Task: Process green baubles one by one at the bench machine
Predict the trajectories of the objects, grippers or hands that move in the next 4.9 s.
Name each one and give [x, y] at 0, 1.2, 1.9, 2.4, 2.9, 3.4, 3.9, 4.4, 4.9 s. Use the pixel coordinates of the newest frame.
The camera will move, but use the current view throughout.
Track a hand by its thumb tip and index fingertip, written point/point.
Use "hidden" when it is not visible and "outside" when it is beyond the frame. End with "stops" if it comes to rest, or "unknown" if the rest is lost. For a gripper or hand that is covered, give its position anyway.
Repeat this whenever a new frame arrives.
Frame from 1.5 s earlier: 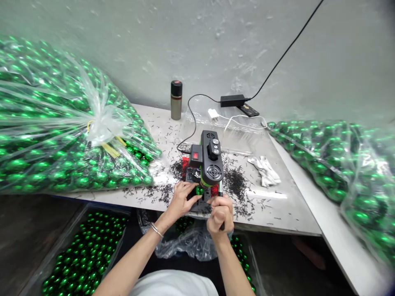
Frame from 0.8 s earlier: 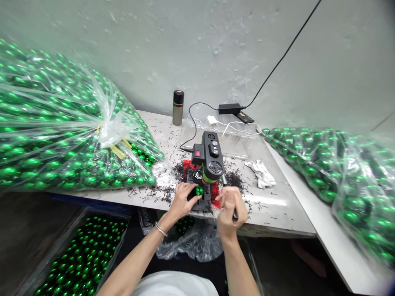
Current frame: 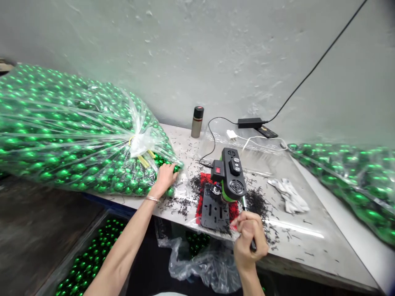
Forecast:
machine lever with black grip: [252, 243] [247, 245] [254, 241] [253, 241] [252, 243] [250, 244] [249, 244] [247, 245] [243, 245]
shiny green bauble: [175, 169] [219, 206] [217, 207] [189, 264] hidden hidden hidden hidden hidden
shiny green bauble: hidden hidden hidden hidden [187, 185] [213, 206] [215, 207] stops
left hand: [177, 173]/[177, 168] [218, 211]/[217, 202] [218, 213]/[217, 204] [175, 171]/[175, 169] [192, 185]/[190, 178] [214, 209]/[213, 200] [216, 210]/[215, 203] stops
right hand: [246, 222]/[237, 233] [241, 227]/[233, 234] [249, 222]/[240, 231] [247, 220]/[237, 231] [245, 221]/[236, 232] [243, 224]/[235, 231] [243, 227]/[234, 233] [242, 229]/[232, 234] [242, 234]/[230, 234]

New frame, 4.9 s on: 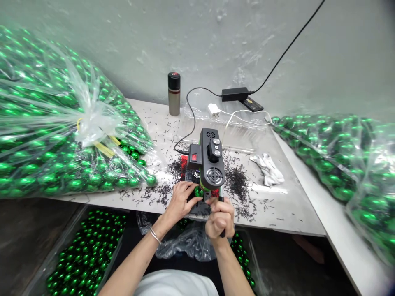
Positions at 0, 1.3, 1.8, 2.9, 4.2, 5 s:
machine lever with black grip: [222, 230] [230, 229] [228, 229] [236, 233] [222, 229] [218, 225]
shiny green bauble: hidden hidden [171, 176] [195, 189] [199, 191] [199, 190]
left hand: [200, 196]/[200, 187] [146, 152]/[147, 150] [173, 176]/[175, 169] [197, 192]/[197, 185] [198, 195]/[200, 186] [200, 194]/[200, 185]
right hand: [222, 220]/[210, 220] [224, 209]/[215, 219] [223, 210]/[214, 220] [227, 209]/[218, 220] [219, 216]/[210, 219] [217, 215]/[209, 218]

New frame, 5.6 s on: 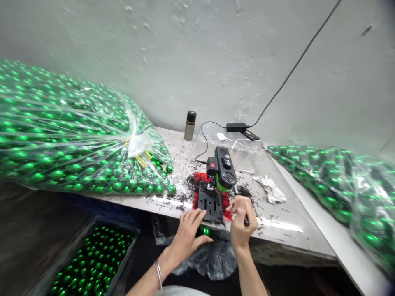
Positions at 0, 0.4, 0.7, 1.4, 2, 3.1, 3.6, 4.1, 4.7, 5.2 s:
shiny green bauble: hidden hidden [171, 170] [205, 200] [210, 201] [211, 201] [199, 242] hidden hidden hidden
shiny green bauble: [169, 169] [169, 169] [169, 169] [169, 169] [169, 169] [169, 169] [169, 169] [178, 174] [199, 191] [212, 195]
left hand: [207, 226]/[205, 208] [171, 169]/[172, 167] [176, 169]/[176, 168] [208, 203]/[208, 196] [211, 204]/[211, 195] [212, 204]/[211, 197] [200, 248]/[204, 235] [179, 178]/[178, 175] [194, 194]/[196, 191] [211, 201]/[208, 195]
right hand: [240, 200]/[232, 208] [238, 204]/[230, 207] [236, 205]/[228, 210] [235, 206]/[228, 215] [235, 209]/[227, 216] [240, 205]/[232, 217] [238, 207]/[231, 217] [237, 207]/[231, 218] stops

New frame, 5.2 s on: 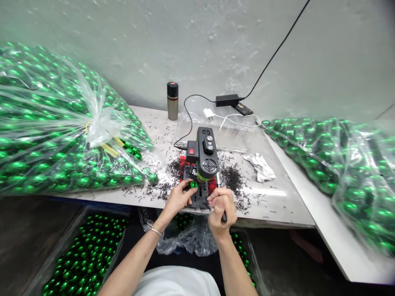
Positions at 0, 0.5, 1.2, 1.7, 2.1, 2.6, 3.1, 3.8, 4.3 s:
machine lever with black grip: [223, 215] [222, 216] [213, 214] [228, 212] [225, 213] [225, 214] [224, 214] [224, 215] [221, 216]
shiny green bauble: [193, 186] [198, 188] [197, 188] [189, 214] hidden hidden hidden hidden hidden
shiny green bauble: hidden hidden hidden hidden hidden [150, 150] [187, 186] [197, 188] [197, 187]
left hand: [197, 188]/[194, 181] [199, 191]/[199, 183] [200, 190]/[199, 183] [188, 211]/[188, 198] [145, 155]/[148, 150] [153, 153]/[153, 145] [190, 187]/[189, 181] [197, 191]/[197, 184] [198, 190]/[197, 183]
right hand: [218, 199]/[212, 209] [217, 202]/[210, 210] [212, 204]/[205, 208] [222, 192]/[215, 204] [221, 195]/[212, 206] [220, 196]/[212, 207] [218, 197]/[211, 207] [218, 198]/[210, 207] [216, 201]/[209, 209]

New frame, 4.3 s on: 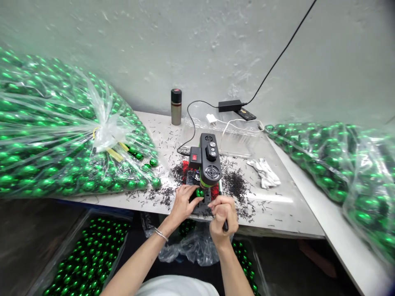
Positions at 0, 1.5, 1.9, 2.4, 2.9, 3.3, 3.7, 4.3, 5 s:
machine lever with black grip: [225, 224] [228, 219] [227, 218] [225, 220] [225, 221] [225, 222] [222, 222] [215, 219] [228, 218]
shiny green bauble: [154, 163] [154, 163] [158, 161] [188, 194] [193, 191] [198, 192] [199, 192] [199, 193] hidden
left hand: [200, 195]/[200, 188] [161, 185]/[165, 178] [160, 165]/[161, 160] [188, 191]/[190, 187] [194, 193]/[194, 185] [199, 193]/[199, 185] [200, 195]/[200, 187] [200, 195]/[200, 186] [161, 175]/[162, 170]
right hand: [219, 208]/[212, 215] [224, 200]/[214, 207] [222, 201]/[213, 209] [221, 203]/[214, 215] [221, 204]/[214, 216] [221, 205]/[213, 214] [219, 207]/[212, 216] [213, 208]/[208, 213] [224, 200]/[215, 209]

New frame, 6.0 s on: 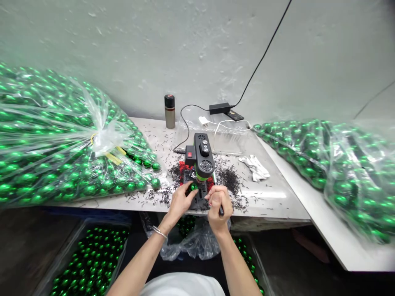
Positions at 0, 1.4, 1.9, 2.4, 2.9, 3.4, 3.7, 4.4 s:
shiny green bauble: [193, 187] [195, 191] [180, 248] hidden hidden hidden hidden hidden
shiny green bauble: hidden hidden hidden [160, 165] [190, 185] [195, 189] stops
left hand: [195, 189]/[194, 182] [197, 190]/[195, 184] [162, 176]/[162, 170] [163, 165]/[163, 161] [192, 186]/[191, 180] [196, 191]/[196, 184] stops
right hand: [216, 194]/[209, 206] [216, 196]/[209, 204] [217, 191]/[209, 198] [216, 193]/[209, 199] [216, 194]/[209, 205] stops

